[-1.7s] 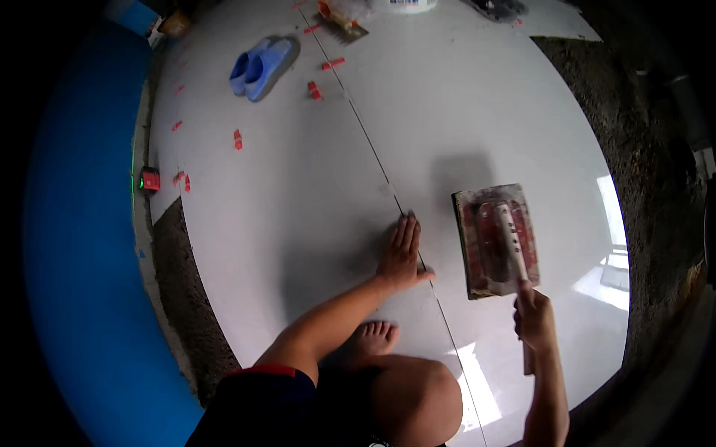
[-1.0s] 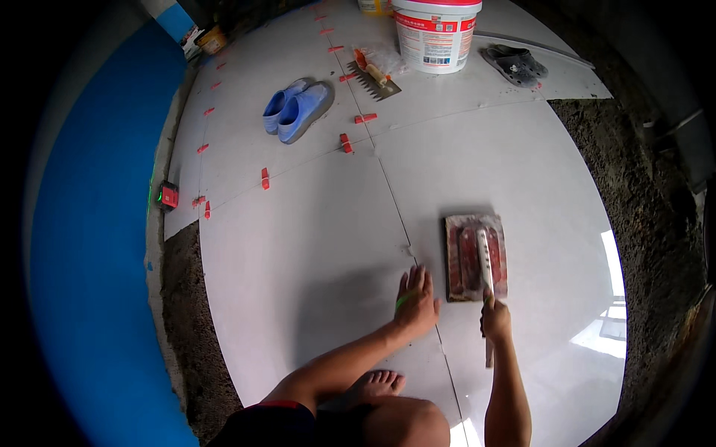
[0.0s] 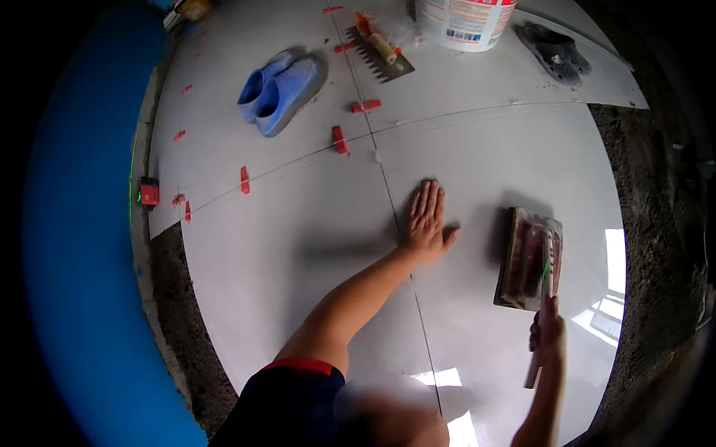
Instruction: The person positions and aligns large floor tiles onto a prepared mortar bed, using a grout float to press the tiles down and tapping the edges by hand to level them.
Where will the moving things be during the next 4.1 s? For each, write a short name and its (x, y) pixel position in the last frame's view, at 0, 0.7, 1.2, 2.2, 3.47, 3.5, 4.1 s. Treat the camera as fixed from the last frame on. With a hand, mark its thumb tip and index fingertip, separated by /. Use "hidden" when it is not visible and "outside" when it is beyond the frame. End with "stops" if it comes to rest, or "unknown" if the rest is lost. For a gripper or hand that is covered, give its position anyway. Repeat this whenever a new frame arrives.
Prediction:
red tile float with white handle: (531, 260) (500, 224) (644, 275) (525, 246) (565, 176) (562, 178) (698, 194)
left hand: (456, 232)/(438, 194) (446, 227)/(432, 191) (441, 228)/(424, 191) (484, 144)/(462, 111) stops
right hand: (557, 303)/(539, 327) (517, 265)/(509, 292) (645, 349)/(622, 362) (535, 286)/(515, 311) (569, 202)/(559, 229) (567, 205)/(557, 232) (688, 276)/(663, 276)

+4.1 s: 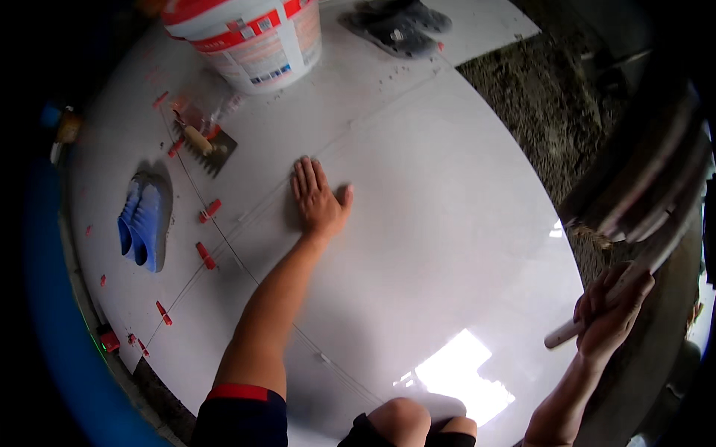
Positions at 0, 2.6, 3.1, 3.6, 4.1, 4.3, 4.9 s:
red tile float with white handle: (643, 168) (570, 327) (562, 325) (526, 352) (585, 443) (484, 391) (456, 394)
left hand: (347, 186)/(312, 160) (476, 345)/(474, 323) (474, 347)/(473, 326) (457, 342)/(469, 315) (404, 359)/(403, 336) (406, 356)/(402, 333) (386, 367)/(372, 345)
right hand: (634, 285)/(598, 286) (582, 350)/(565, 366) (555, 343)/(539, 362) (522, 374)/(506, 390) (622, 446)/(624, 427) (481, 413)/(471, 423) (461, 414)/(455, 426)

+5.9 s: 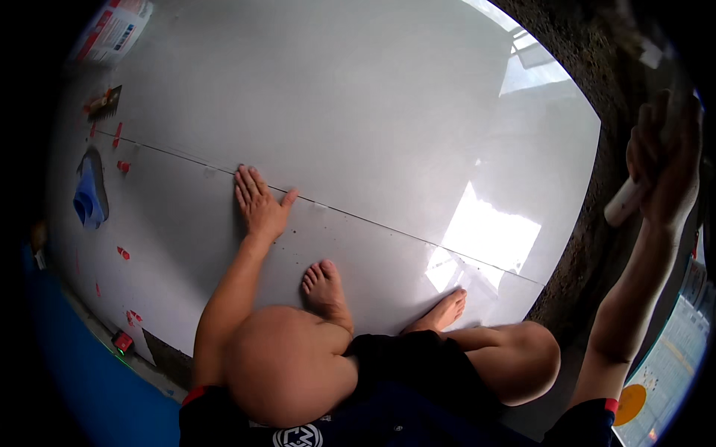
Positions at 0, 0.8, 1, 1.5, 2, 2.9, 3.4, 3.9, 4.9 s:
red tile float with white handle: (649, 78) (473, 144) (651, 101) (533, 107) (519, 139) (549, 131) (644, 141) (663, 201) (516, 225)
left hand: (293, 190)/(248, 168) (353, 164)/(321, 146) (349, 155)/(318, 142) (350, 159)/(323, 144) (349, 160)/(325, 144) unknown
right hand: (684, 112)/(644, 124) (485, 187)/(463, 206) (660, 176)/(621, 182) (549, 133)/(536, 161) (518, 169)/(497, 193) (549, 146)/(535, 163) (628, 168)/(603, 173) (668, 218)/(641, 219) (513, 256)/(495, 274)

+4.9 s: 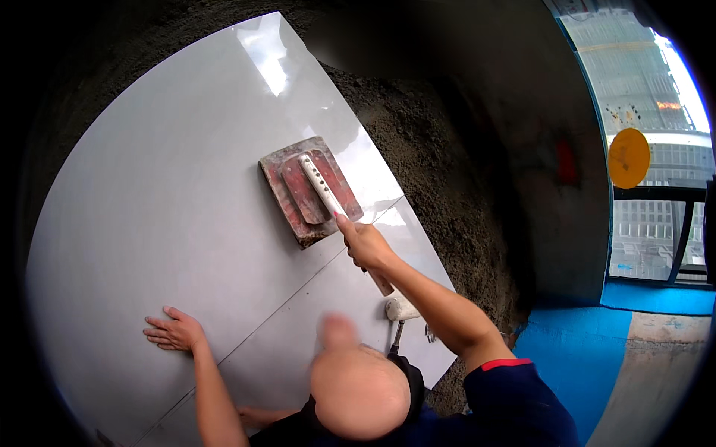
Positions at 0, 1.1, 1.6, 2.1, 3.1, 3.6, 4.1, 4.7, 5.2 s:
red tile float with white handle: (311, 191) (265, 134) (154, 54) (163, 236) (301, 148) outside (220, 212) (213, 212) (213, 212)
left hand: (164, 307)/(144, 320) (180, 323)/(155, 320) (168, 333)/(149, 331) (166, 337)/(148, 337) (147, 333)/(129, 335) (146, 333)/(127, 335) (144, 330)/(127, 334) (138, 320)/(122, 327) (151, 330)/(129, 331)
right hand: (341, 218)/(350, 247) (316, 239)/(301, 258) (136, 210)/(186, 253) (208, 237)/(260, 262) (330, 191)/(343, 232) (555, 42)/(488, 77) (251, 260)/(264, 281) (430, 233)/(427, 231) (416, 197)/(410, 198)

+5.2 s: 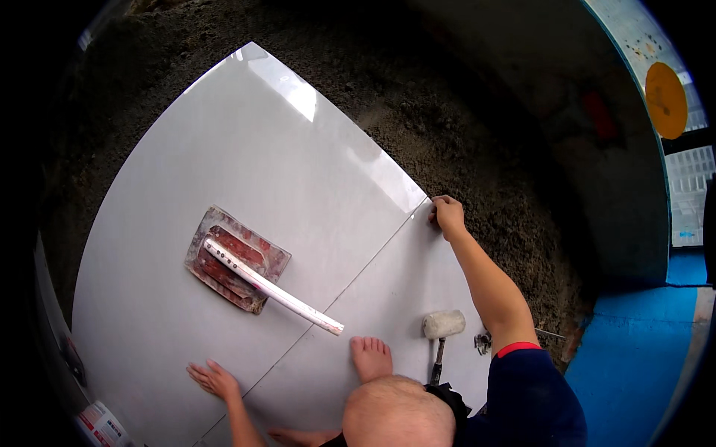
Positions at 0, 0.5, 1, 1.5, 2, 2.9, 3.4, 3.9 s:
blue ring gauge with metal ruler: (544, 332) (544, 332) (529, 329) (537, 321) (269, 100) (230, 67) stops
left hand: (208, 361)/(188, 363) (198, 352)/(182, 360) (193, 351)/(177, 357) (198, 319)/(179, 326) (198, 290)/(178, 291) (203, 289)/(179, 287) (203, 278)/(176, 276) (294, 407)/(283, 387)
right hand: (437, 198)/(432, 200) (414, 207)/(413, 219) (521, 322)/(524, 325) (538, 310)/(545, 314) (275, 110)/(285, 103) (278, 161)/(285, 154) (297, 176)/(302, 184) (293, 263)/(302, 287)

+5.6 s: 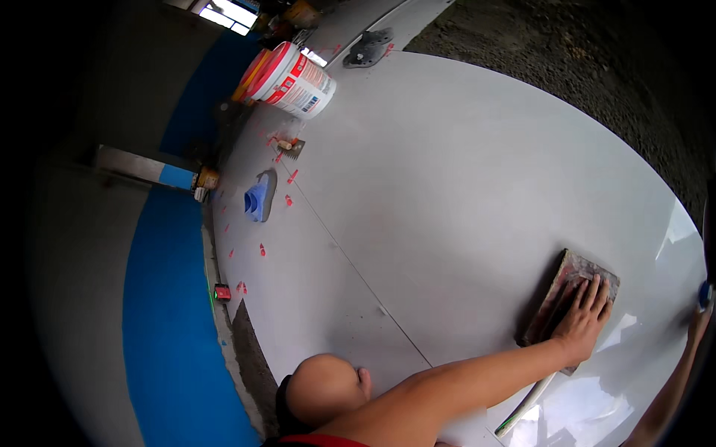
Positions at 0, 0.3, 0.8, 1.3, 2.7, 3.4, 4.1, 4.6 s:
red tile float with white handle: (568, 311) (570, 310) (556, 322) (496, 345) hidden hidden hidden hidden
blue ring gauge with metal ruler: hidden (688, 293) (554, 445) (329, 382) (256, 317) (256, 317) (256, 317) hidden
left hand: (593, 331)/(606, 299) (596, 333)/(609, 300) (569, 375)/(604, 314) (401, 369)/(406, 363) (395, 296)/(367, 258) (383, 294)/(359, 257) unknown

